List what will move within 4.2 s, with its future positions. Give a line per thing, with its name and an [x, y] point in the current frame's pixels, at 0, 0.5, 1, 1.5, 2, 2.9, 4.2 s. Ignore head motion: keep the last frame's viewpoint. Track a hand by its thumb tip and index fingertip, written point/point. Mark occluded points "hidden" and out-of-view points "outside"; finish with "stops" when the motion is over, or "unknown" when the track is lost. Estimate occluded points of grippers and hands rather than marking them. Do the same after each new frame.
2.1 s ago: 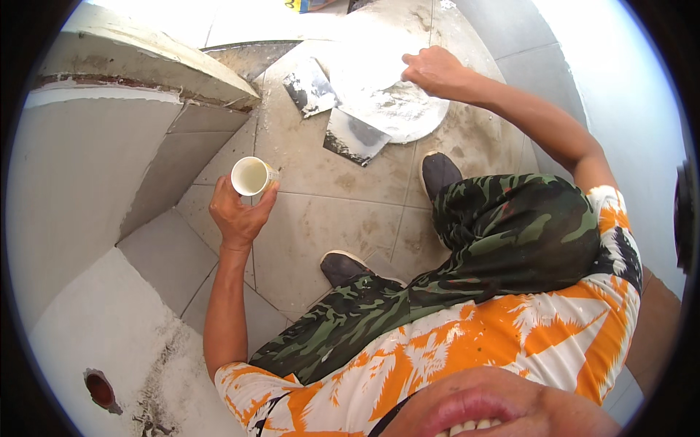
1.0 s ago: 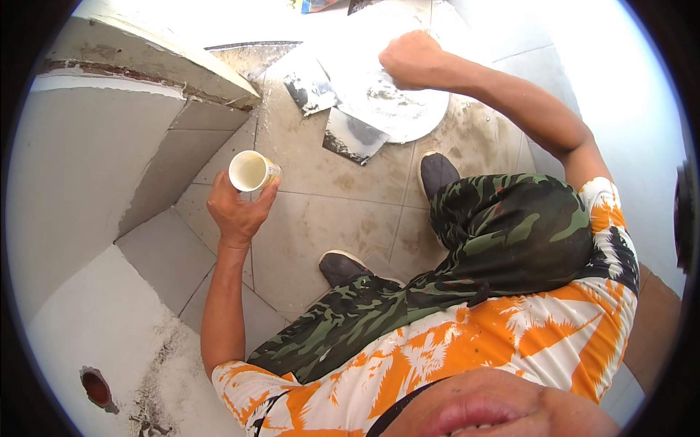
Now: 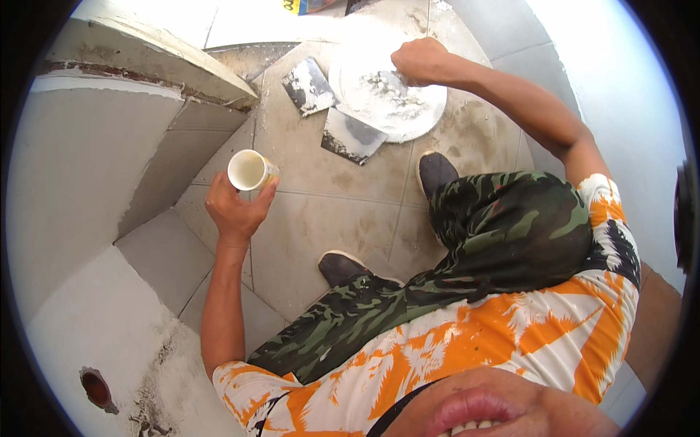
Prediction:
white plastic tube with yellow label: [253, 170] [252, 166] [255, 164] [253, 163] [250, 166] [253, 162] [317, 127]
putty knife with worn wooden handle: [397, 79] [413, 51] [408, 73] [407, 123] [405, 107] [410, 95] [422, 64]
left hand: [272, 177]/[248, 167] [273, 175]/[251, 164] [276, 170]/[253, 159] [274, 172]/[251, 160] [271, 173]/[248, 161] [271, 171]/[250, 156] [324, 147]/[308, 118]
right hand: [416, 70]/[414, 66] [426, 49]/[426, 45] [427, 65]/[427, 64] [428, 114]/[431, 114] [426, 93]/[424, 93] [431, 76]/[433, 81] [437, 59]/[441, 60]

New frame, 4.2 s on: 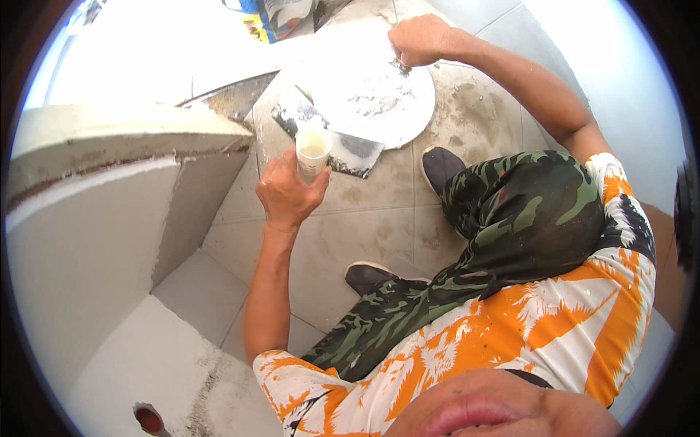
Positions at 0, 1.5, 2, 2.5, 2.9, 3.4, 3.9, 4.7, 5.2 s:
white plastic tube with yellow label: [312, 154] [363, 99] [364, 92] [363, 92] [365, 92] [364, 91] [340, 92] [192, 255] [189, 258]
putty knife with worn wooden handle: [400, 66] [398, 84] [403, 79] [397, 81] [399, 86] [403, 84] [389, 90] [374, 58] [395, 64]
left hand: [323, 171]/[301, 148] [341, 126]/[330, 118] [340, 123]/[329, 116] [340, 124]/[330, 116] [341, 121]/[334, 115] [339, 119]/[332, 114] [332, 123]/[311, 114] [187, 243]/[185, 260] [179, 249]/[182, 265]
right hand: [413, 56]/[417, 56] [405, 70]/[410, 73] [409, 69]/[416, 72] [409, 66]/[411, 69] [405, 70]/[409, 75] [413, 72]/[417, 74] [399, 79]/[399, 77] [381, 45]/[378, 42] [403, 51]/[403, 48]

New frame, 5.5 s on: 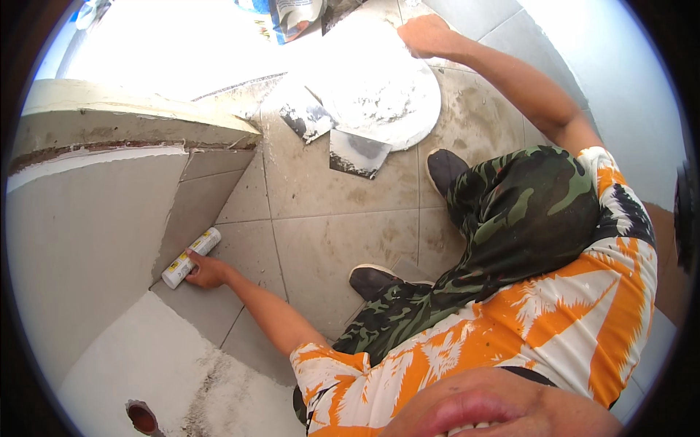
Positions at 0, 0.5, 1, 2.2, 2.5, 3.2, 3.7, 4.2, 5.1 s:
putty knife with worn wooden handle: [411, 54] [390, 76] [398, 90] [405, 98] [409, 105] [430, 93] [418, 88] [412, 105] [421, 82]
wide metal scraper with black grip: [358, 153] [358, 153] [358, 153] [376, 111] [375, 93] [381, 107] [374, 107] [379, 112] [370, 95]
left hand: [185, 249]/[187, 264] [193, 256]/[196, 263] [333, 159]/[317, 156] [374, 119]/[374, 123] [380, 95]/[383, 104] [361, 102]/[369, 121] [367, 114]/[373, 116] [365, 111]/[374, 134] [361, 110]/[365, 109]
right hand: [419, 42]/[416, 39] [408, 71]/[407, 69] [423, 87]/[417, 82] [417, 112]/[409, 97] [423, 121]/[414, 99] [443, 109]/[436, 87] [433, 103]/[425, 92] [424, 102]/[414, 111] [442, 87]/[448, 104]

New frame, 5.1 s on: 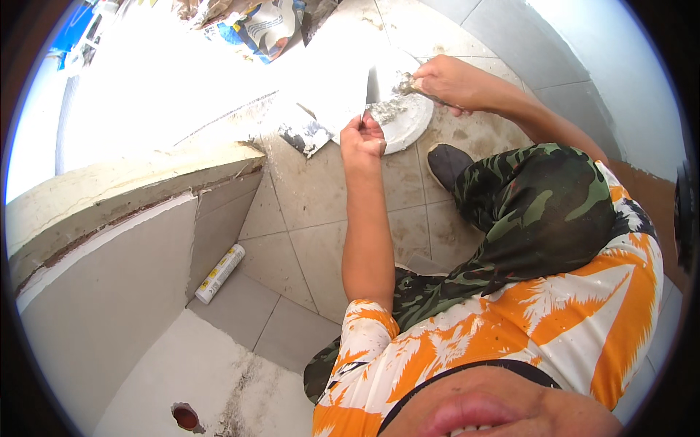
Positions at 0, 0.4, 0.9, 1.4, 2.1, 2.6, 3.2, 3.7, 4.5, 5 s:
putty knife with worn wooden handle: [405, 84] [429, 72] [444, 79] [401, 80] [375, 111] [365, 104] [351, 94] [374, 101] [407, 71] [419, 62]
wide metal scraper with black grip: [362, 98] [319, 133] [348, 154] [348, 152] [351, 154] [355, 151] stops
left hand: [356, 116]/[360, 113] [293, 145]/[300, 149] [331, 155]/[336, 163] [331, 154]/[335, 167] [334, 156]/[339, 170] stops
right hand: [426, 85]/[436, 102] [450, 74]/[441, 72] [460, 80]/[450, 79] [414, 70]/[420, 70] [389, 104]/[389, 98] [375, 94]/[377, 88] [354, 83]/[359, 81] [375, 86]/[380, 81] [426, 58]/[408, 60] [431, 52]/[433, 47]

